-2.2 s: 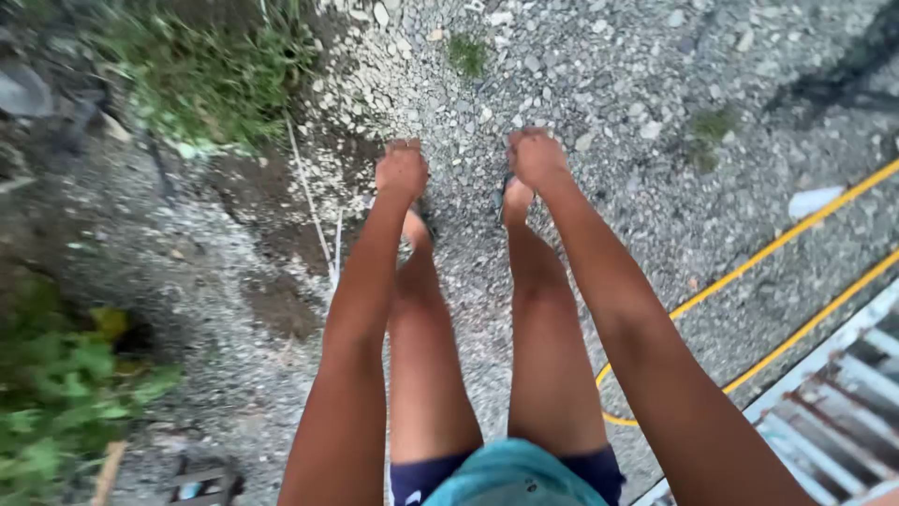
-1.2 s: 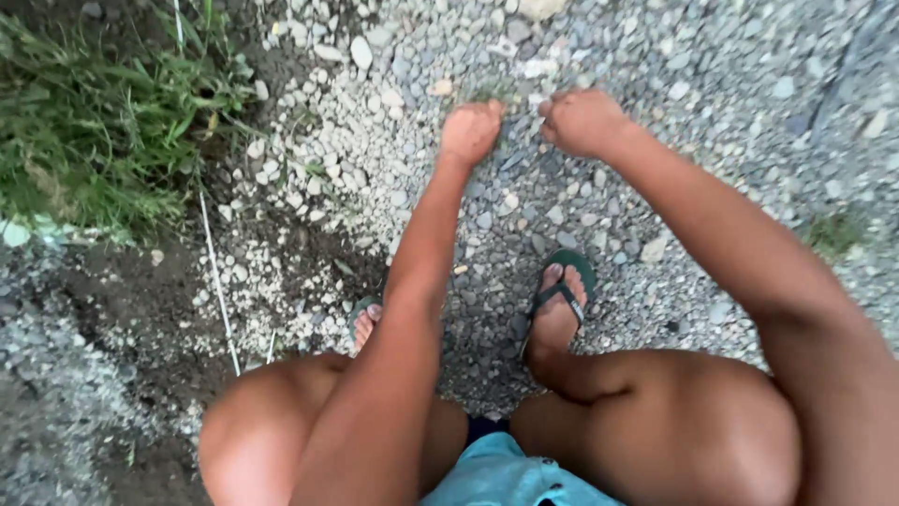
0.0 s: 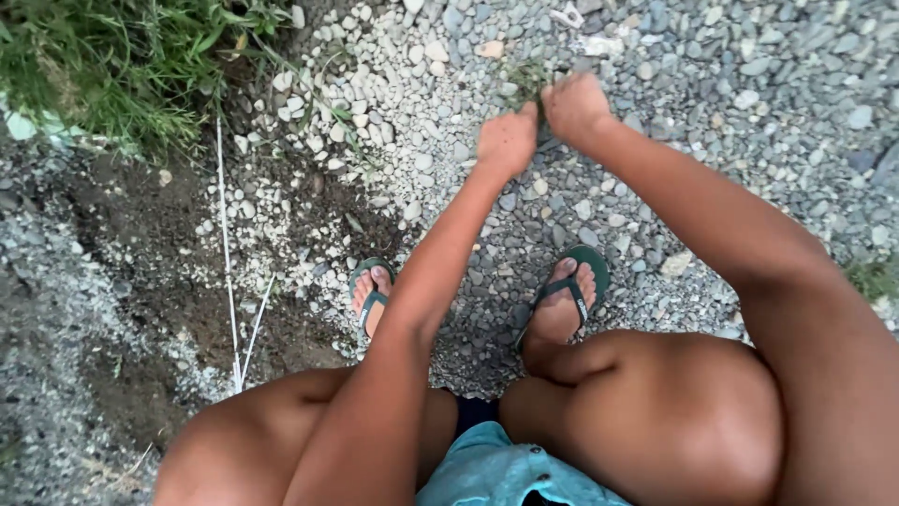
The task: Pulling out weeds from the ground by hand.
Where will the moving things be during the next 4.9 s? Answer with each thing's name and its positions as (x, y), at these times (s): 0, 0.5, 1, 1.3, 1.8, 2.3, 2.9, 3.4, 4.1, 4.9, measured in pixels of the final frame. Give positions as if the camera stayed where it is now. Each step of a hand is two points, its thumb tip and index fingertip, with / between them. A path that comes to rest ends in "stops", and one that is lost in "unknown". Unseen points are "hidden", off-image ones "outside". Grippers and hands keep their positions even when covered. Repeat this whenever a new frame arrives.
green grass weed tuft: (530, 84) (580, 103) (731, 140) (811, 217) outside (892, 276) (887, 285) (894, 275) (887, 288) outside
small grass clump with soil: (874, 278) (874, 278) (874, 278) (874, 278) outside (850, 293) (863, 299) (834, 312) hidden hidden
left hand: (526, 121)/(525, 120) (577, 122)/(562, 121) (666, 117)/(658, 133) (741, 184)/(746, 179) (825, 245)/(834, 245) (794, 236)/(797, 233) (794, 240)/(796, 239) (801, 231)/(803, 228) (782, 268)/(771, 248) (786, 261)/(774, 243)
right hand: (554, 105)/(562, 93) (596, 117)/(609, 114) (661, 165)/(668, 163) (767, 268)/(795, 255) (847, 254)/(880, 259) (801, 290)/(792, 300) (821, 295)/(869, 297) (807, 313)/(784, 329) (861, 319)/outside (798, 325)/(799, 323)

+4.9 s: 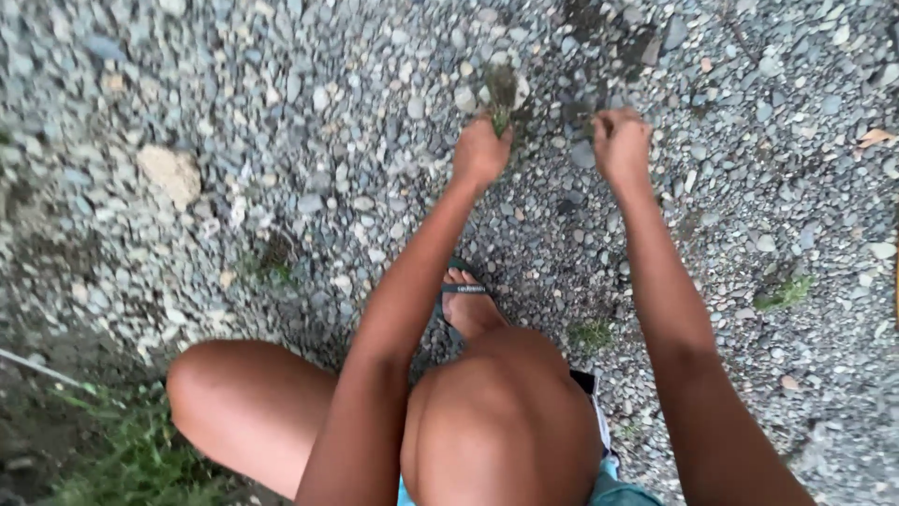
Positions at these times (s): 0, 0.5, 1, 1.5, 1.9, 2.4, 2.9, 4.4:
green grass weed tuft: (500, 96) (355, 124) (269, 235) (190, 338) (204, 347) (183, 395) hidden hidden
left hand: (510, 125)/(496, 121) (367, 138)/(356, 127) unknown
right hand: (595, 122)/(596, 118) (377, 177)/(370, 164) (289, 284)/(266, 265) (276, 234)/(274, 231) (219, 233)/(216, 233) (168, 400)/(159, 391) (144, 449)/(110, 449) (255, 408)/(247, 405)

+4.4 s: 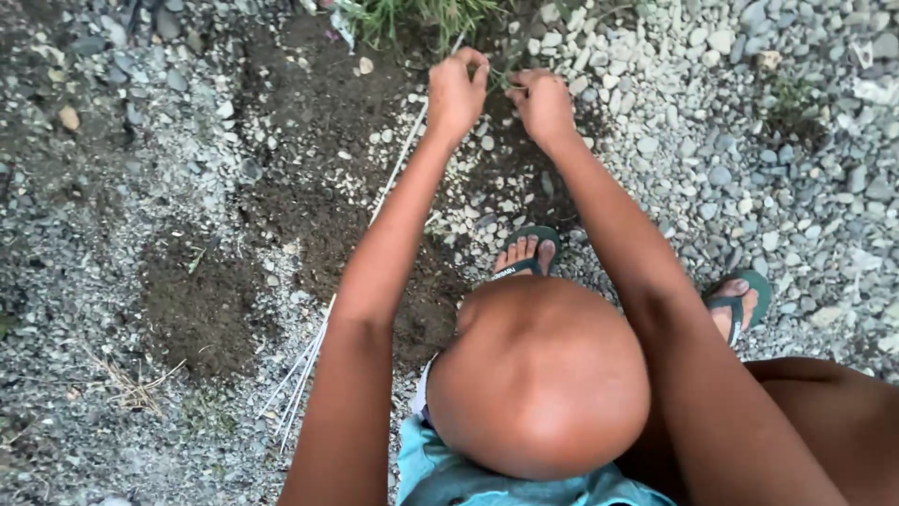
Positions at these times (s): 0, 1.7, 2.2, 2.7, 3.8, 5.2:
weed bunch with muddy roots: hidden hidden hidden hidden (414, 488) (378, 395)
right hand: (512, 92)/(514, 79) (524, 102)/(515, 87) (514, 14)/(515, 8) unknown

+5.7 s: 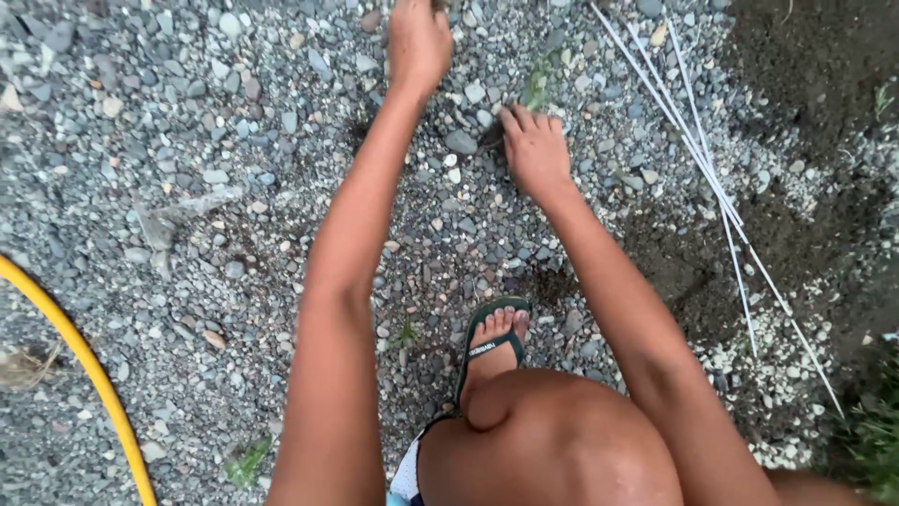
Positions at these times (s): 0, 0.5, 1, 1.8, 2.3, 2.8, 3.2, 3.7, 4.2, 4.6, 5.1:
weed bunch with muddy roots: (496, 136) (519, 149) (570, 125) (632, 137) (668, 136) (681, 138) (654, 110) (695, 93) (704, 79) (685, 84) (694, 84)
left hand: (442, 10)/(437, 7) outside (455, 44)/(455, 46) outside outside unknown
right hand: (506, 138)/(505, 109) (528, 159)/(537, 159) (568, 127)/(567, 138) (635, 131)/(621, 151) (660, 136)/(653, 156) (678, 145)/(680, 137) (655, 116)/(656, 113) (715, 61)/(685, 73) (706, 81)/(694, 87) (686, 89)/(675, 94) (697, 91)/(684, 97)

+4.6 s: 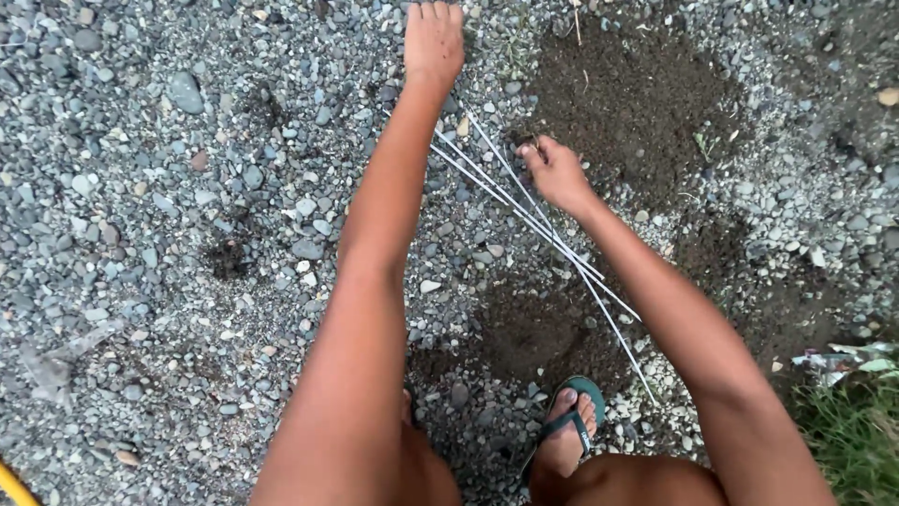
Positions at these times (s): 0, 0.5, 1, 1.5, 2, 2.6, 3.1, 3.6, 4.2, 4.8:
weed bunch with muddy roots: (524, 143) (538, 140) (526, 143) (534, 153) (542, 137) (533, 136) (537, 138) (546, 120) (521, 145) (525, 142)
left hand: (452, 24)/(448, 15) (460, 102)/(456, 94) (499, 47)/(507, 27) (511, 37)/(509, 34) (482, 145)/(484, 141) (465, 37)/(471, 8) (460, 24)/(459, 18) (460, 76)/(461, 73) (513, 35)/(522, 13) (541, 17)/(535, 12)
right hand: (524, 149)/(521, 152) (541, 146)/(536, 151) (522, 147)/(526, 149) (528, 157)/(533, 160) (539, 141)/(536, 142) (527, 139)/(528, 142) (532, 143)/(534, 147) (541, 123)/(542, 129) (529, 147)/(532, 138) (528, 141)/(531, 127)

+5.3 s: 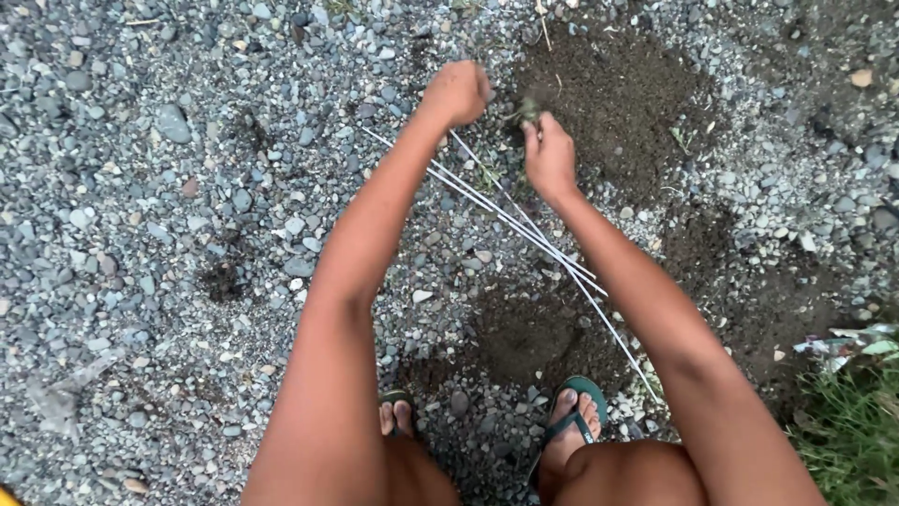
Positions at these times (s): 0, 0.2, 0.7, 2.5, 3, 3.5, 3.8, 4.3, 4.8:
weed bunch with muddy roots: (525, 117) (505, 130) (506, 141) hidden hidden hidden hidden hidden hidden
left hand: (473, 88)/(476, 84) (464, 27)/(470, 9) (470, 37)/(469, 28) (550, 138)/(550, 109) unknown
right hand: (527, 125)/(531, 130) (511, 139)/(519, 141) (512, 149)/(521, 146) (639, 131)/(670, 76) (742, 102)/(773, 35) outside outside outside outside/(662, 2)

